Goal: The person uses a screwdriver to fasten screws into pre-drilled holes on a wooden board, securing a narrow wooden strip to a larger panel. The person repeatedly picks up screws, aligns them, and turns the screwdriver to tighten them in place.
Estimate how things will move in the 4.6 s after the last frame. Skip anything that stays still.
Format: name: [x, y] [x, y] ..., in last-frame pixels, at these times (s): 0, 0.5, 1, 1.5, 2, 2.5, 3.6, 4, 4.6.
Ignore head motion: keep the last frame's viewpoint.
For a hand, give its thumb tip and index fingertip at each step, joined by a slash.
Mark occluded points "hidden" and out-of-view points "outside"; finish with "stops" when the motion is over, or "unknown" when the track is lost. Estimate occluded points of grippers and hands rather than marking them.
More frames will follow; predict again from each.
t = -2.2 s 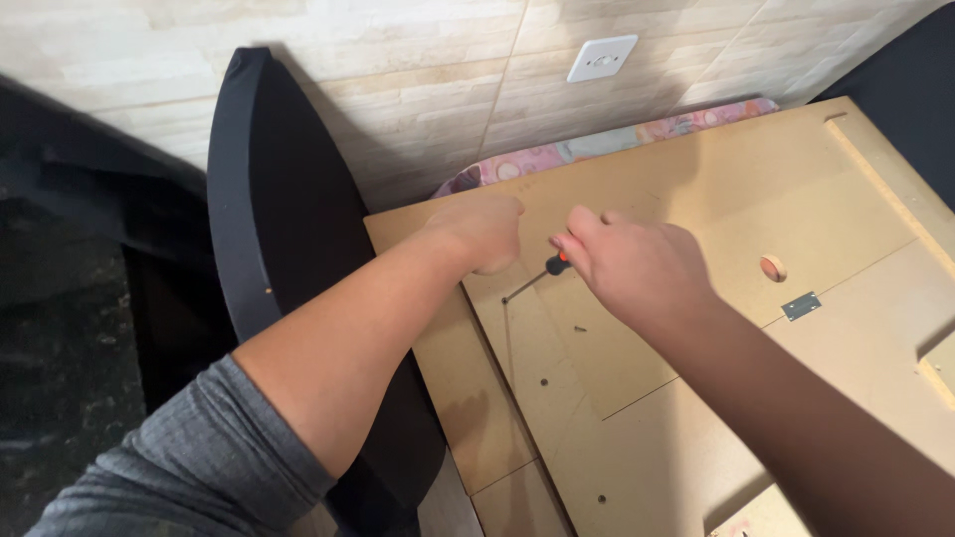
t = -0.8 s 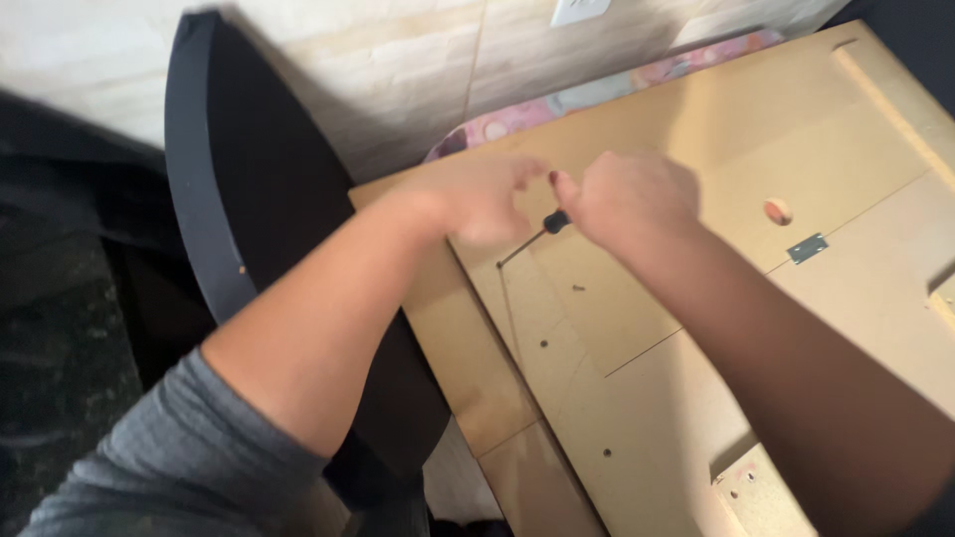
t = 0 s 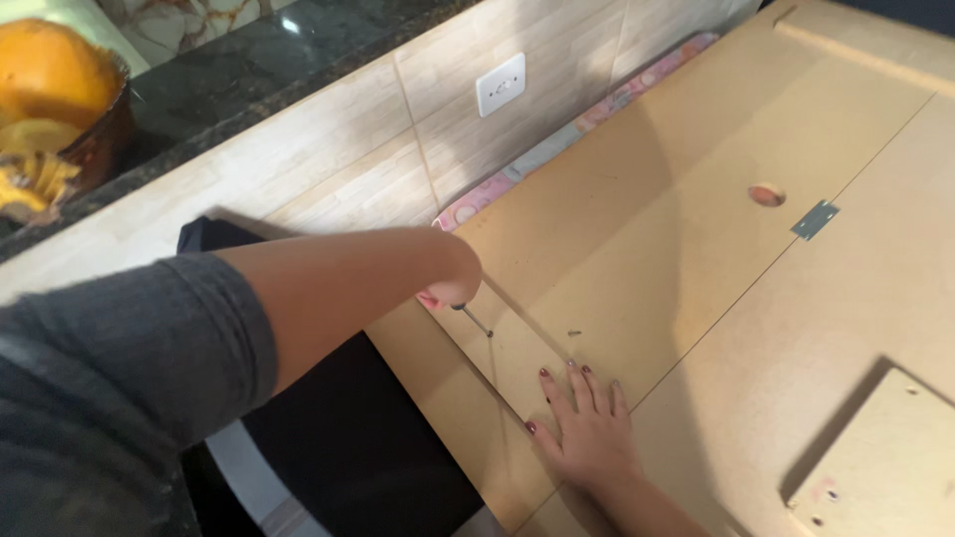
black and orange screwdriver: [457, 304] [445, 295] [471, 313] [442, 305] [440, 315] [440, 317] [483, 322] [486, 319] [407, 250]
left hand: [454, 309]/[447, 305] [471, 281]/[440, 288] [428, 315]/[432, 307] [446, 299]/[421, 310] [440, 310]/[416, 318] [440, 312]/[420, 325] [461, 305]/[463, 303] [429, 332]/[435, 331] [402, 262]/[402, 230]
right hand: [535, 423]/[545, 367] [529, 422]/[540, 367] [531, 423]/[544, 370] [529, 425]/[541, 369] [529, 424]/[543, 374] [529, 425]/[543, 370] [529, 422]/[543, 370] [534, 418]/[546, 363] [582, 338]/[584, 333]

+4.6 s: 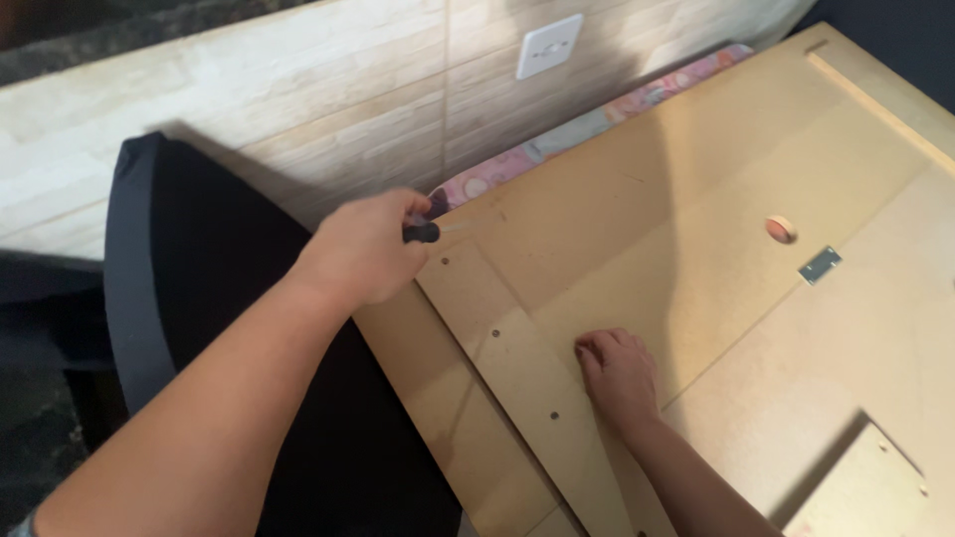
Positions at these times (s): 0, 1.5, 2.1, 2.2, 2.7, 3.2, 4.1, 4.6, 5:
black and orange screwdriver: [424, 233] [396, 193] [400, 198] [400, 200] [412, 168] [443, 188] [444, 194] [447, 200] [471, 213]
left hand: [418, 248]/[420, 206] [383, 215]/[387, 171] [390, 216]/[391, 185] [391, 209]/[387, 181] [442, 170]/[403, 152] [469, 193]/[441, 181] [472, 206]/[447, 182] [472, 214]/[452, 193] [472, 228]/[490, 176]
right hand: [582, 351]/[583, 345] [457, 271]/[454, 264] [459, 271]/[458, 267] [459, 271]/[457, 265] [461, 275]/[469, 263] [462, 274]/[466, 264] [460, 277]/[466, 266] stops

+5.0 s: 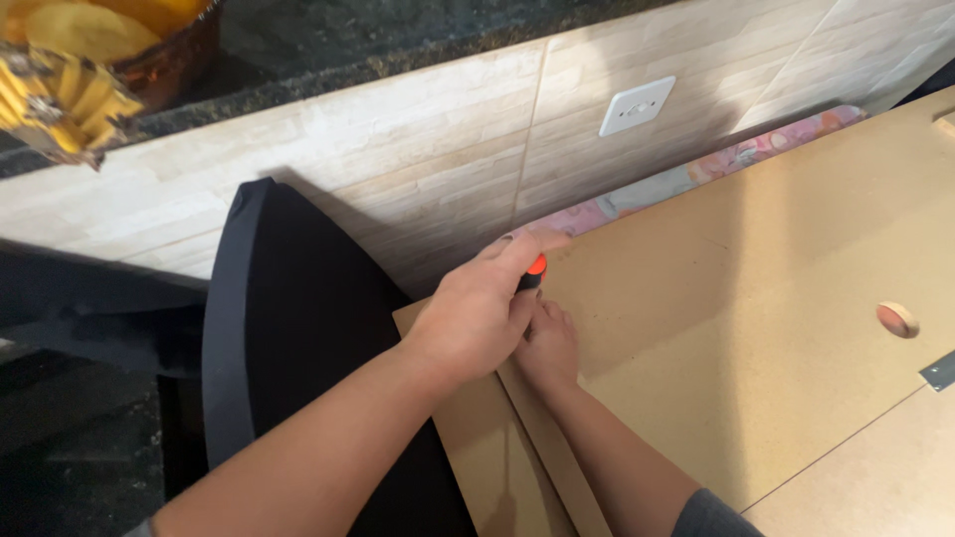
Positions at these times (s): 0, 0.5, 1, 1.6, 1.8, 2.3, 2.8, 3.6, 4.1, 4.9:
black and orange screwdriver: [533, 274] [512, 276] [515, 302] [518, 326] [517, 325] [516, 322] [514, 319] [497, 301] [498, 312] [473, 293]
left hand: [532, 289]/[556, 241] [540, 276]/[508, 271] [536, 268]/[534, 264] [510, 298]/[508, 293] [523, 321]/[527, 305] [487, 312]/[489, 294] [555, 273]/[512, 257] [494, 288]/[489, 279] [493, 307]/[479, 299] [475, 302]/[467, 305]
right hand: [508, 326]/[518, 310] [528, 455]/[550, 393] [532, 476]/[548, 413] [536, 475]/[553, 413] [536, 477]/[552, 415] [537, 477]/[552, 414] [536, 475]/[553, 412] stops

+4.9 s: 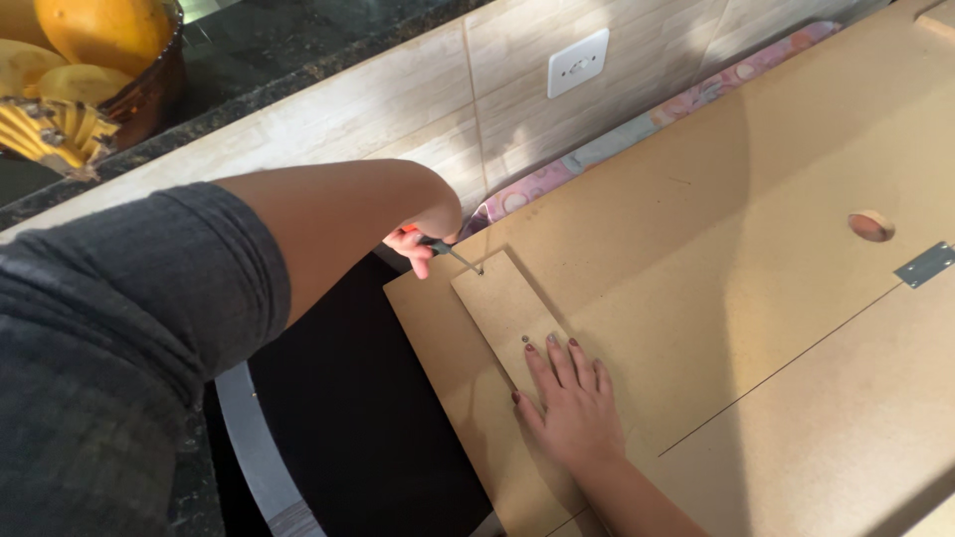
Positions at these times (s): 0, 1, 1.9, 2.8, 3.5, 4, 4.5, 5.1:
black and orange screwdriver: [439, 246] hidden hidden [469, 259] [478, 262] [445, 240] [468, 263] [464, 251]
left hand: [442, 253]/[436, 258] [451, 261]/[452, 251] [441, 268]/[448, 253] [437, 248]/[442, 242] [441, 245]/[443, 243] [448, 233]/[440, 235] [439, 249]/[440, 248] [423, 241]/[424, 244]

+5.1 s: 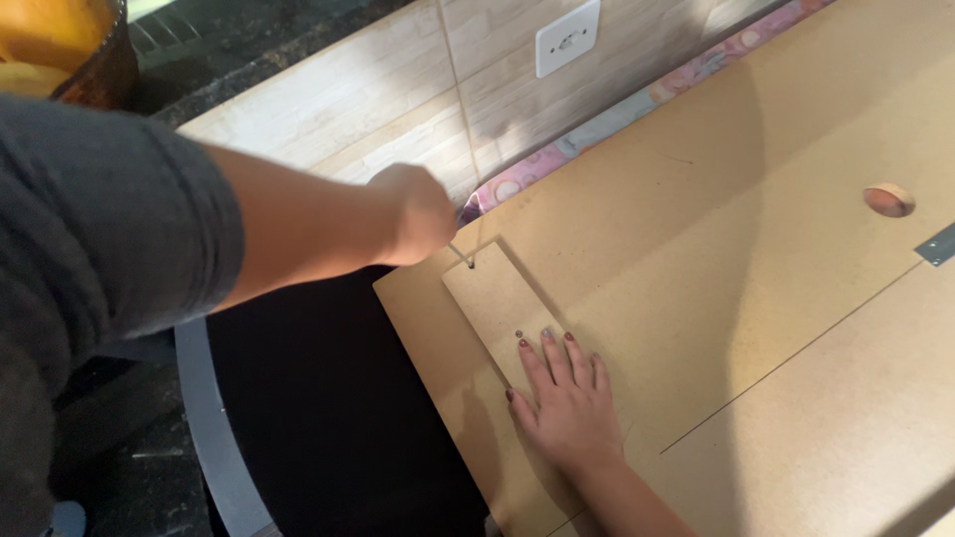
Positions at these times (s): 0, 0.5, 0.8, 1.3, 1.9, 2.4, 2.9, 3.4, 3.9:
black and orange screwdriver: [452, 248] [440, 248] [464, 258] [498, 321] [499, 340] [503, 340] [502, 336] [517, 336] [432, 259]
left hand: [408, 240]/[410, 243] [447, 252]/[439, 251] [422, 248]/[429, 248] [448, 334]/[448, 335] [452, 351]/[450, 352] [462, 349]/[454, 354] [466, 341]/[463, 344] [462, 342]/[460, 344] [398, 264]/[398, 264]

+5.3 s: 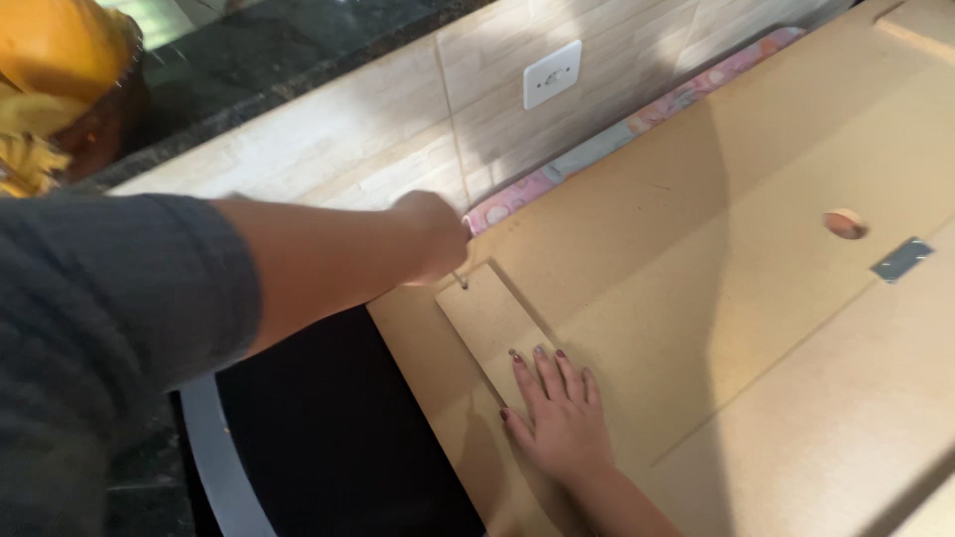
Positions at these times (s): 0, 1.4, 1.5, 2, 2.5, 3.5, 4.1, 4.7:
black and orange screwdriver: [455, 274] [462, 339] [467, 341] [491, 347] [497, 354] [512, 368] [531, 449] [555, 445]
small metal screw: hidden [510, 345] [510, 347] [512, 349] [510, 352] hidden [513, 385] hidden
left hand: [415, 261]/[431, 253] [438, 335]/[430, 332] [441, 334]/[439, 337] [459, 340]/[457, 340] [490, 333]/[488, 332] [474, 379]/[466, 379] [492, 454]/[484, 455] [527, 426]/[514, 423]
right hand: [512, 413]/[522, 353] [517, 399]/[535, 348] [516, 399]/[532, 349] [518, 403]/[523, 352] [518, 407]/[519, 354] [562, 484]/[574, 425] [556, 500]/[569, 433] [557, 499]/[565, 432]

